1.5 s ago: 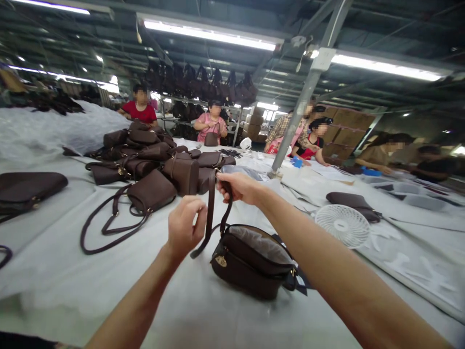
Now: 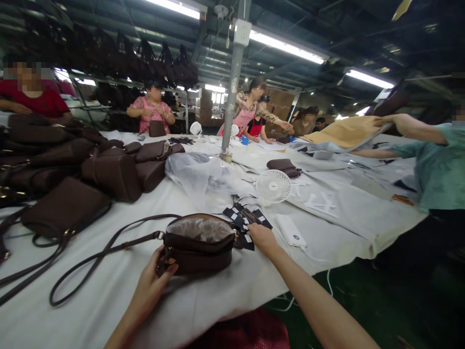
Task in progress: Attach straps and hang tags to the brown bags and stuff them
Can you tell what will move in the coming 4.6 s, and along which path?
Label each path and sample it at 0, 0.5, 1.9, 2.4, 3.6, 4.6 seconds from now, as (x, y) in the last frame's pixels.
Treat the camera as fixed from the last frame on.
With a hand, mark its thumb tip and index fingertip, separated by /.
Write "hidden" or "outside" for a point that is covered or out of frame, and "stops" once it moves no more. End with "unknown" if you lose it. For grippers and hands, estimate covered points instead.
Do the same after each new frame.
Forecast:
brown crossbody bag with strap: (198, 246) (196, 252) (143, 278) (135, 283) (119, 283) (119, 283)
black hang tag: (248, 224) (264, 214) (164, 255) (167, 260) (166, 265) (149, 257)
left hand: (177, 262)/(171, 245) (168, 275)/(169, 265) (167, 250)/(168, 232) (163, 248)/(172, 233) (147, 247)/(153, 251) (150, 236)/(147, 235)
right hand: (250, 233)/(249, 235) (271, 221)/(275, 229) (158, 238)/(157, 243) (158, 233)/(159, 236) (156, 237)/(154, 241) (157, 231)/(156, 240)

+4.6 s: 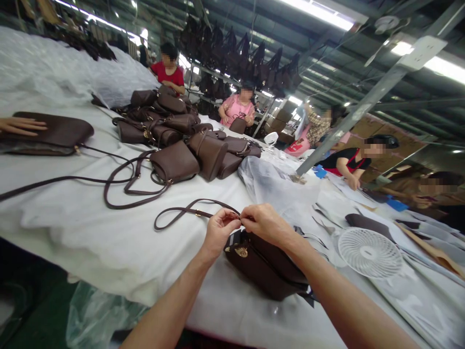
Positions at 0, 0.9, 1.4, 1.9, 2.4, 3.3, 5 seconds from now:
brown crossbody bag with strap: (267, 267) (267, 267) (267, 267) (267, 267) (267, 267) (279, 262) hidden
black hang tag: (236, 239) (229, 221) (226, 212) (228, 210) (221, 211) (201, 227) (201, 227)
left hand: (242, 222)/(237, 218) (230, 216)/(226, 216) (227, 212)/(228, 209) (218, 211)/(223, 206) (215, 210)/(219, 206) (194, 261)/(196, 262) (288, 168)/(273, 172)
right hand: (245, 220)/(241, 227) (238, 237)/(238, 243) (237, 216)/(241, 222) (236, 212)/(231, 215) (232, 212)/(225, 210) (255, 240)/(250, 229) unknown

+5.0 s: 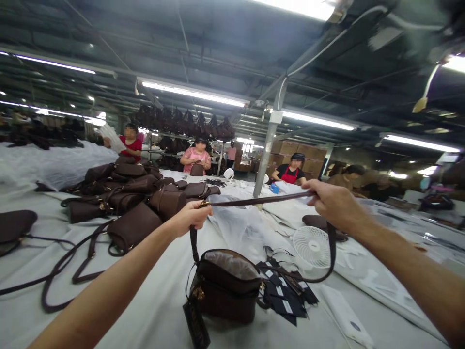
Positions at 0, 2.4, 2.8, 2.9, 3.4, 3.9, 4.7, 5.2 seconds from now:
brown crossbody bag with strap: (227, 287) (212, 265) (213, 266) (212, 267) (204, 272) (201, 267) (218, 261) (230, 272)
left hand: (214, 207)/(209, 212) (176, 188)/(180, 198) (169, 187)/(171, 194) (169, 187)/(171, 194) (208, 190)/(202, 202) (226, 216)/(217, 219) (226, 229)/(218, 233) (217, 223)/(214, 232)

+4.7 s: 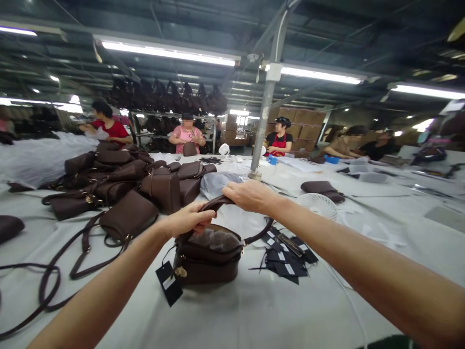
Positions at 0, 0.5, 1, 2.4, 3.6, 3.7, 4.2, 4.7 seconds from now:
brown crossbody bag with strap: (209, 255) (217, 265) (217, 264) (215, 267) (214, 270) (218, 265) (221, 249) (225, 268)
white tie strip: hidden hidden hidden (286, 256) (217, 208) (212, 207) (224, 206) (231, 203)
left hand: (218, 213)/(211, 217) (210, 205)/(207, 216) (199, 200)/(202, 208) (209, 201)/(206, 211) (226, 211)/(227, 221) (224, 209)/(225, 215) (222, 204)/(225, 214) (231, 207)/(235, 217)
right hand: (229, 195)/(228, 197) (294, 237)/(294, 240) (257, 244)/(255, 247) (271, 232)/(275, 240) unknown

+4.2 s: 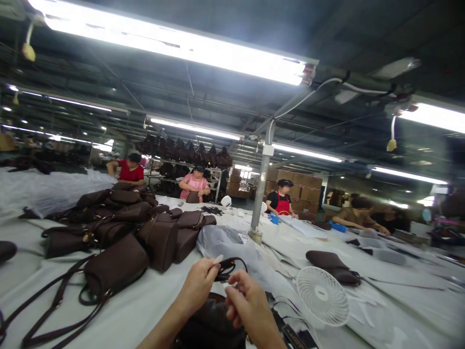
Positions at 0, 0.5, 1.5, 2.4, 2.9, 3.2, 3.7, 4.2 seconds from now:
brown crossbody bag with strap: (212, 322) (214, 348) outside (210, 341) (210, 341) (213, 339) (213, 336) (214, 329)
white tie strip: (222, 266) (228, 263) (231, 277) (229, 268) (228, 254) (227, 253) (229, 255) (223, 287)
left hand: (219, 262)/(221, 275) (228, 267)/(231, 281) (229, 280)/(231, 292) (223, 278)/(221, 291) (233, 273)/(228, 291) (232, 274)/(225, 291) (220, 272)/(217, 273) (186, 271)/(193, 277)
right hand: (222, 287)/(226, 287) (236, 267)/(235, 268) (228, 272)/(235, 271) (232, 251)/(228, 253) (224, 241)/(224, 233) (223, 236)/(223, 232) (231, 287)/(230, 286) (233, 324)/(229, 325)

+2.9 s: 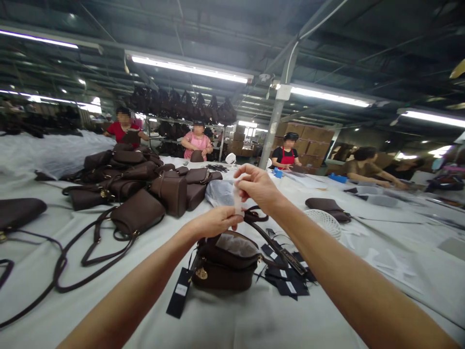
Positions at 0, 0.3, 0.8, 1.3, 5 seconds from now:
white tie strip: (238, 201) (237, 199) (238, 202) (233, 227) hidden
left hand: (243, 216)/(238, 229) (242, 217)/(235, 230) (231, 216)/(227, 217) (198, 217)/(205, 221) (239, 247)/(243, 246)
right hand: (234, 189)/(234, 182) (233, 185)/(233, 181) (240, 227)/(240, 226) (243, 252)/(240, 252) (255, 246)/(257, 239)

